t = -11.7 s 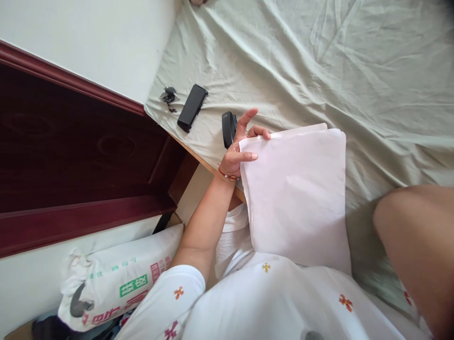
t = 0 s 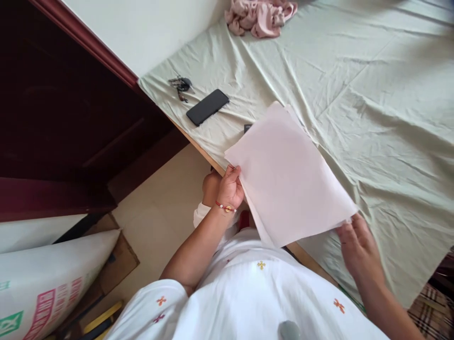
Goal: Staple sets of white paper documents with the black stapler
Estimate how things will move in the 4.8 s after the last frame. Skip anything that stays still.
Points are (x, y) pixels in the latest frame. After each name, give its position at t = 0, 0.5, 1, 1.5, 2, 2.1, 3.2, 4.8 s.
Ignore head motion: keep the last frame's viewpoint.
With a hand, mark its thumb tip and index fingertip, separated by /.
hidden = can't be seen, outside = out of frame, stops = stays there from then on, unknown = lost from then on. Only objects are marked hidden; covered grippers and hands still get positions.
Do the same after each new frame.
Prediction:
stack of white paper sheets: (287, 178) (309, 151) (296, 188) (304, 167) (295, 177) (295, 180) (314, 205) (301, 195)
left hand: (243, 164)/(235, 164) (240, 169)/(229, 155) (235, 164)/(236, 140) (242, 161)/(236, 162) (245, 168)/(247, 156) (247, 169)/(249, 163) (267, 171)/(257, 179) (266, 175)/(262, 155)
right hand: (345, 219)/(342, 206) (327, 189)/(330, 185) (333, 203)/(321, 187) (325, 182)/(327, 176) (316, 188)/(311, 180) (314, 186)/(310, 179) (325, 183)/(319, 177) (313, 177)/(312, 188)

